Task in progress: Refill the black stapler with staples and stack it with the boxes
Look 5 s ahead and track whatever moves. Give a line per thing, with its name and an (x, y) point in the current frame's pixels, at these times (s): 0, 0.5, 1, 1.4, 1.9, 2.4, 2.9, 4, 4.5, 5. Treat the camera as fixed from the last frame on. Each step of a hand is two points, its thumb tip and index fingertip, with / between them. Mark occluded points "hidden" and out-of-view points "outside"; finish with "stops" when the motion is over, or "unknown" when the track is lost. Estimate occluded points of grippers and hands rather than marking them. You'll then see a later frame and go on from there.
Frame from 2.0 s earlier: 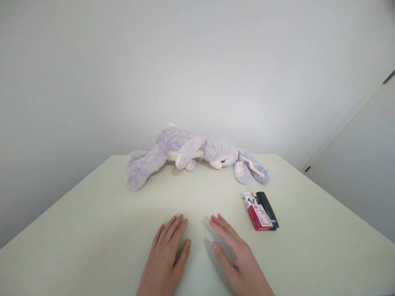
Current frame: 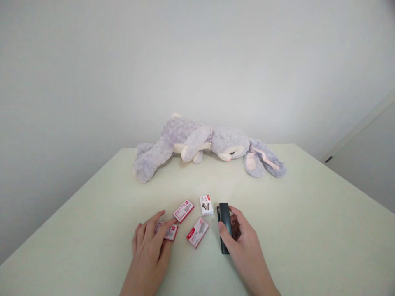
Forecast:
black stapler: (225, 227) (231, 233) (215, 229) (222, 227) (230, 225) (230, 225) (230, 225) (230, 225) (230, 225) (225, 222)
red and white staple box with stapler picture: (198, 232) (204, 224) (207, 254) (204, 249) (199, 256) (215, 255) (206, 255) (212, 251) (205, 255) (206, 255)
left hand: (165, 238)/(175, 222) (201, 230)/(206, 210) (205, 267)/(213, 239) (203, 264)/(209, 238) (188, 265)/(193, 246) (199, 270)/(203, 253) (197, 264)/(202, 239) (191, 262)/(192, 248) (204, 267)/(203, 236) (203, 265)/(202, 236)
right hand: (222, 222)/(225, 209) (229, 233)/(228, 214) (205, 233)/(204, 222) (253, 209)/(244, 208) (265, 243)/(265, 232) (223, 249)/(228, 264) (207, 235)/(206, 230) (231, 245)/(236, 259) (226, 250)/(238, 268) (243, 220)/(243, 222)

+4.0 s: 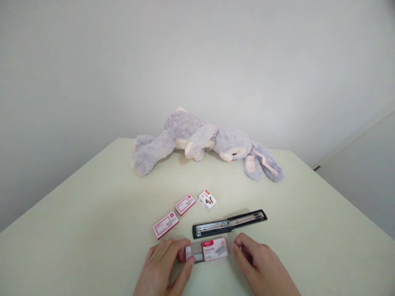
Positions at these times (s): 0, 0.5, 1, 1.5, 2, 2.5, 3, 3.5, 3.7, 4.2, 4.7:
black stapler: (229, 224) (229, 224) (227, 221) (214, 224) (233, 226) (225, 204) (214, 224) (191, 221) (164, 220) (141, 218) (142, 219)
small white box with black picture: (207, 200) (207, 200) (207, 200) (207, 200) (207, 200) (208, 199) (199, 204) (183, 206) (156, 205) (132, 204) (134, 203)
red and white staple box with stapler picture: (212, 250) (205, 253) (205, 253) (202, 254) (174, 236) (191, 237) (197, 227) (179, 225) (151, 224) (124, 229) (125, 230)
red-bordered white staple box: (166, 224) (166, 224) (166, 224) (166, 224) (171, 222) hidden hidden hidden hidden hidden (113, 228)
red-bordered white staple box: (185, 204) (185, 204) (185, 204) (185, 204) (186, 204) (189, 205) (190, 202) (173, 201) (148, 201) (124, 202) (126, 202)
left hand: (191, 260)/(192, 246) (204, 265)/(204, 234) (202, 263)/(203, 234) (198, 265)/(201, 245) (176, 235)/(180, 205) (193, 233)/(191, 210) (196, 224)/(195, 201) (180, 225)/(183, 203) (152, 226)/(155, 205) (121, 221)/(125, 201) (208, 239)/(211, 214)
right hand: (231, 245)/(235, 258) (227, 249)/(236, 267) (247, 221)/(244, 223) (218, 227)/(217, 222) (237, 231)/(237, 223) (224, 204)/(222, 199) (214, 221)/(211, 216) (192, 222)/(190, 218) (164, 224)/(163, 216) (149, 221)/(157, 202) (250, 236)/(248, 213)

